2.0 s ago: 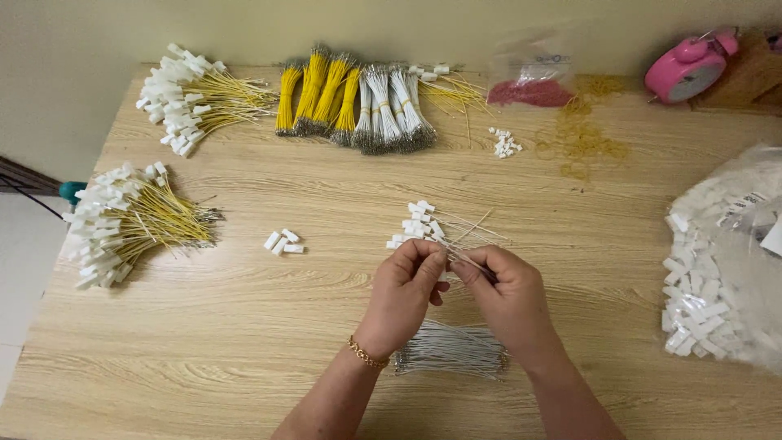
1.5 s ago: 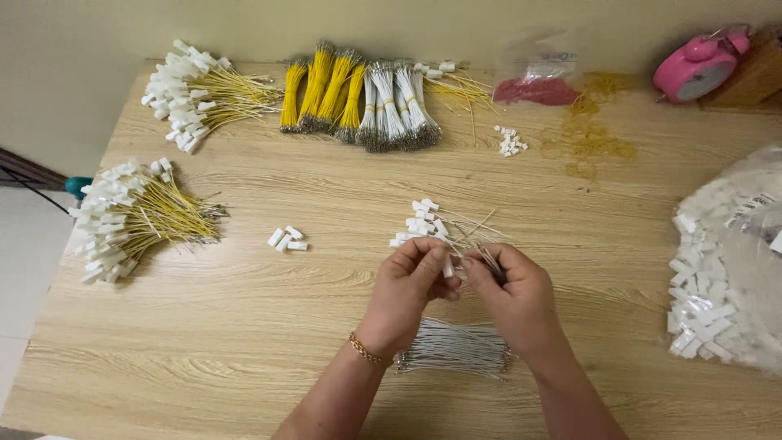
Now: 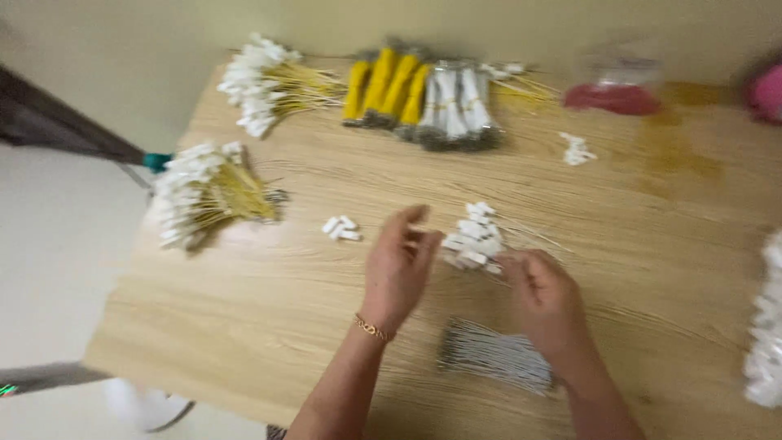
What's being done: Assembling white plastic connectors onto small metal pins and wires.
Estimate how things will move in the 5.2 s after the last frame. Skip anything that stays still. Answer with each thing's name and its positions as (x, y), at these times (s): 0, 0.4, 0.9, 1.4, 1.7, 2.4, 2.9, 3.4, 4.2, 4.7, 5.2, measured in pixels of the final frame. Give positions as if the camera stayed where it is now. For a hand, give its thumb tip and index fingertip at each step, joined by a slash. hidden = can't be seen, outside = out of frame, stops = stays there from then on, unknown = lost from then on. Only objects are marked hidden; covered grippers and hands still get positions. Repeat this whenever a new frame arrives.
small bunch of white wires: (518, 264) (525, 249) (532, 265) (534, 269) (528, 272) (527, 274) (519, 277) (522, 269) (531, 265) (531, 270) (534, 277)
white plastic connector: (330, 225) (378, 234) (437, 245) (494, 256) (498, 261) (482, 249) (484, 258) (488, 271) (488, 271) (488, 271) hidden
white plastic connector: (337, 230) hidden hidden hidden hidden hidden hidden hidden hidden hidden (495, 254)
left hand: (439, 234)/(433, 216) (326, 231)/(319, 222) (381, 221)/(379, 211) (485, 255)/(496, 248) (488, 254)/(493, 259) (463, 240)/(475, 229) (469, 250)/(480, 239) (414, 239)/(417, 218) (460, 249)/(459, 234) (460, 250)/(460, 237) (471, 262)/(478, 251)
right hand: (505, 265)/(497, 266) (512, 258)/(516, 246) (508, 269)/(503, 261) (509, 271)/(510, 268) (505, 275)/(503, 272) (505, 276)/(509, 270) (495, 276)/(505, 273) (513, 266)/(507, 264) (515, 267)/(515, 256) (507, 271)/(505, 267) (511, 278)/(510, 274)

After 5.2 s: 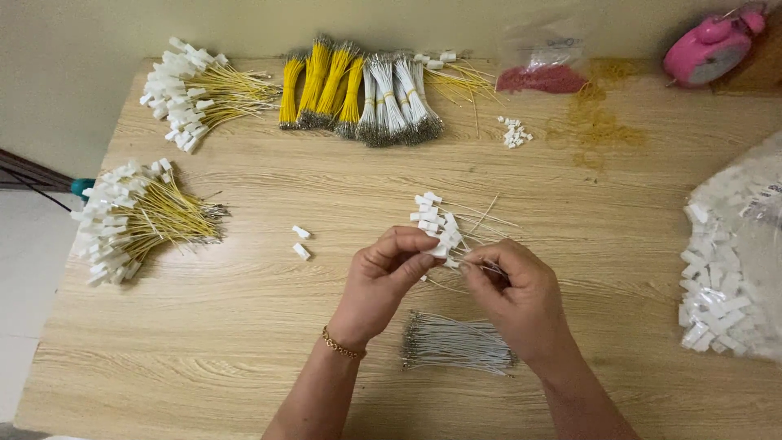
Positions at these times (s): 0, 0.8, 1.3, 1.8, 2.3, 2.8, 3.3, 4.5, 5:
small bunch of white wires: (491, 268) (485, 275) (477, 266) (478, 249) (482, 263) (486, 271) (482, 268) (479, 275) (477, 255)
white plastic connector: (301, 232) (301, 232) (301, 232) (356, 242) (426, 254) (432, 248) (441, 256) (448, 271) hidden
white plastic connector: (301, 251) (301, 251) (301, 251) (301, 251) (301, 251) (301, 251) (301, 251) (301, 251) (332, 249)
left hand: (429, 259)/(435, 247) (432, 265)/(435, 250) (436, 261)/(439, 250) (307, 232)/(292, 225) (433, 264)/(439, 245) (428, 245)/(435, 226) (441, 262)/(450, 230) (435, 265)/(442, 265) (329, 244)/(291, 224)
right hand: (468, 271)/(467, 267) (464, 278)/(464, 265) (459, 267)/(460, 262) (473, 262)/(469, 244) (469, 273)/(467, 272) (469, 277)/(470, 268) (474, 274)/(473, 264) (463, 283)/(466, 278) (475, 261)/(469, 255)

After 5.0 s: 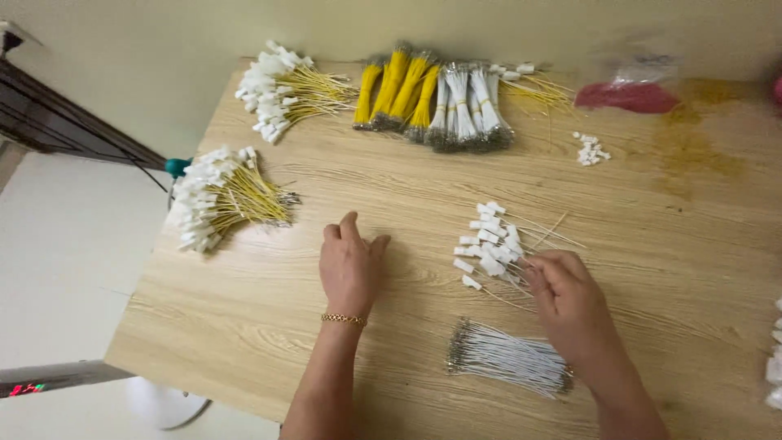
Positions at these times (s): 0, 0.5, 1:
small bunch of white wires: (533, 265) (535, 273) (545, 280)
white plastic connector: (389, 242) (422, 244) (511, 265)
left hand: (383, 238)/(349, 214) (416, 245)/(421, 236) (493, 265)/(508, 256)

